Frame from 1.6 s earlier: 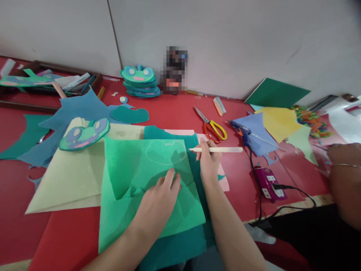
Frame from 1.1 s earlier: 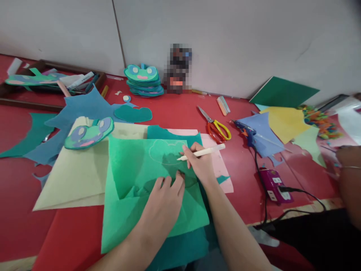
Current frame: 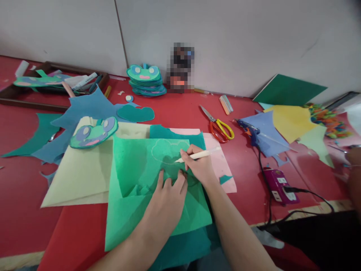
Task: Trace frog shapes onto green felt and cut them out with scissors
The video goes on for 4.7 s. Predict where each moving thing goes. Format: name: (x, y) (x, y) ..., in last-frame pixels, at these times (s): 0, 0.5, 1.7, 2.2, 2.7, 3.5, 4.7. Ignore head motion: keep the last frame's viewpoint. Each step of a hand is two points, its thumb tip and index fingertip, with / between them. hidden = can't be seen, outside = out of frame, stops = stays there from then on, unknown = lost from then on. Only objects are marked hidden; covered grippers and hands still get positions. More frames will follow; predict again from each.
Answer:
white marker pen: (197, 155) (198, 156) (205, 152) (211, 151) (213, 151) (205, 152) (195, 157)
right hand: (182, 152)/(189, 162) (184, 152)/(192, 161) (190, 150)/(198, 159) (198, 148)/(203, 158) (199, 147)/(204, 157) (192, 149)/(198, 160) (179, 152)/(186, 163)

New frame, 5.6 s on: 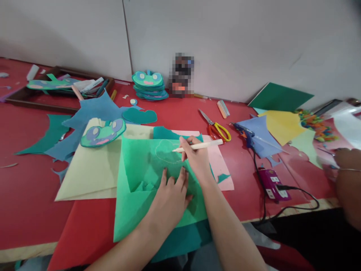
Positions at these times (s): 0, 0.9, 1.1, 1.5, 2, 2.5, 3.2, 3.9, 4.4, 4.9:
white marker pen: (198, 146) (189, 153) (187, 155) (187, 154) (188, 154) (187, 153) (189, 153) (190, 153) (190, 154) (216, 148)
right hand: (182, 139)/(184, 149) (171, 152)/(180, 161) (171, 152)/(179, 160) (171, 152)/(178, 160) (172, 151)/(180, 160) (173, 151)/(181, 159) (175, 151)/(183, 159) (179, 151)/(187, 158) (179, 151)/(187, 159) (205, 138)/(201, 147)

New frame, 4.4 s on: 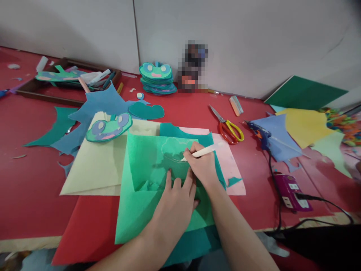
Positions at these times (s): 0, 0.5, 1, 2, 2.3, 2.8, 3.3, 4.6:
white marker pen: (199, 154) (230, 149) (200, 152) (197, 153) (213, 151) (233, 151) (229, 150) (189, 140)
left hand: (196, 197)/(195, 178) (197, 196)/(196, 174) (196, 197)/(195, 177) (196, 197)/(195, 179) (196, 197)/(196, 176) (196, 194)/(192, 174) (190, 193)/(187, 173) (190, 197)/(182, 172)
right hand: (187, 150)/(196, 159) (217, 137)/(211, 146) (183, 146)/(190, 158) (182, 150)/(190, 159) (196, 144)/(201, 155) (222, 138)/(221, 146) (217, 136)/(214, 144) (169, 141)/(178, 148)

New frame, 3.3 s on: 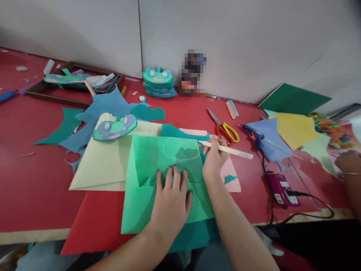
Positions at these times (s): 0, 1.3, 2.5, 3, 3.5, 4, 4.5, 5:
white marker pen: (226, 149) (189, 140) stops
right hand: (215, 137)/(212, 144) (171, 141)/(178, 148) (169, 145)/(179, 151) (170, 145)/(181, 150) stops

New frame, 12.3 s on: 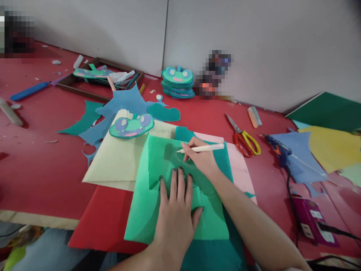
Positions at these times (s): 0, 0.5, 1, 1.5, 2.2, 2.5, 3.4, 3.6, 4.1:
white marker pen: (201, 148) (201, 148) (203, 147) (200, 149) (200, 150) (203, 148) (202, 148) (202, 148) (209, 146)
right hand: (182, 145)/(189, 154) (183, 147)/(191, 155) (187, 142)/(192, 152) (183, 145)/(188, 154) (184, 144)/(189, 153) (186, 143)/(190, 153) (186, 143)/(190, 153) (186, 143)/(191, 153) (195, 136)/(196, 144)

